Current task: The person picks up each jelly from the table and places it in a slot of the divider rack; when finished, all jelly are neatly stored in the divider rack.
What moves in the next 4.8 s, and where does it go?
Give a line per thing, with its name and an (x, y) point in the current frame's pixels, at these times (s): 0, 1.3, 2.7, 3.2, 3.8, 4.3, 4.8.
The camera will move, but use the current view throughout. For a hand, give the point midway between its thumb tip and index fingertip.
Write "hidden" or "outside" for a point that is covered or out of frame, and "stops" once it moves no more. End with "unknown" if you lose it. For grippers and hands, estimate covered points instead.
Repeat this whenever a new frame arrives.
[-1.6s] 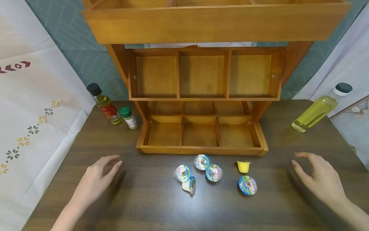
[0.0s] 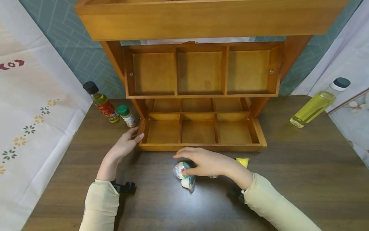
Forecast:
jelly cup with colorful lid: (182, 170) (180, 170) (160, 140) (151, 126) (148, 130) (152, 129) (155, 130)
right hand: (176, 165) (173, 176) (154, 144) (144, 129) (145, 131) (150, 132) (153, 130)

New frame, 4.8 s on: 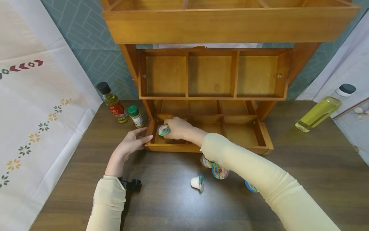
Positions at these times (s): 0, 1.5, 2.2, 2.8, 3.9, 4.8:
jelly cup with blue and pink lid: (220, 171) (220, 171) (220, 170) (224, 157) (180, 131) (175, 136)
right hand: (162, 130) (215, 167) (216, 172) (220, 159) (176, 133) (170, 137)

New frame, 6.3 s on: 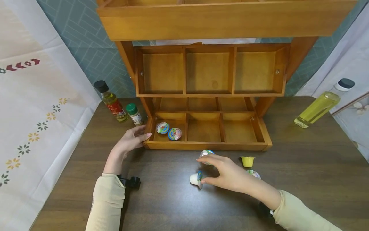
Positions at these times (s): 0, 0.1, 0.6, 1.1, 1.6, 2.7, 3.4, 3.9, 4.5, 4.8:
white jelly cup: (196, 179) (196, 179) (197, 179) (199, 179) (204, 169) (199, 125) (196, 123) stops
right hand: (198, 172) (197, 174) (196, 180) (195, 181) (198, 170) (194, 126) (192, 124) (197, 124) (204, 137) (208, 149)

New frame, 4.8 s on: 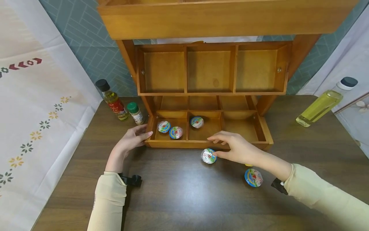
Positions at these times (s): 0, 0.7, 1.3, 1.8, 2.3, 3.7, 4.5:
jelly cup with colorful lid: (209, 156) (208, 156) (208, 157) (210, 149) (212, 129) stops
right hand: (210, 147) (204, 158) (203, 157) (205, 151) (208, 132) (211, 132) (241, 153)

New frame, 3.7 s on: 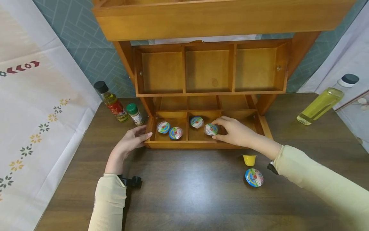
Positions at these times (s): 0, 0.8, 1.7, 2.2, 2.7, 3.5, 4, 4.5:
yellow jelly cup: (249, 160) (249, 160) (248, 160) (244, 156) (246, 157) (246, 132) (237, 121) (233, 122)
right hand: (211, 132) (241, 153) (249, 157) (242, 157) (245, 156) (243, 133) (234, 122) (228, 123)

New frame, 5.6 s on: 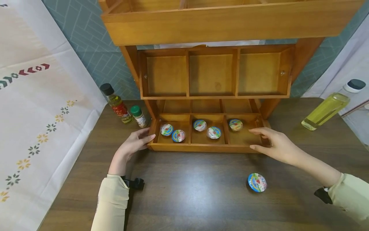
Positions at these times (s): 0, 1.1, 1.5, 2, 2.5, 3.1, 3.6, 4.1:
jelly cup with blue and pink lid: (257, 183) (257, 183) (257, 184) (261, 185) (264, 167) (259, 135) (247, 133) (247, 135)
right hand: (249, 139) (254, 184) (254, 185) (259, 186) (263, 168) (258, 137) (247, 135) (247, 137)

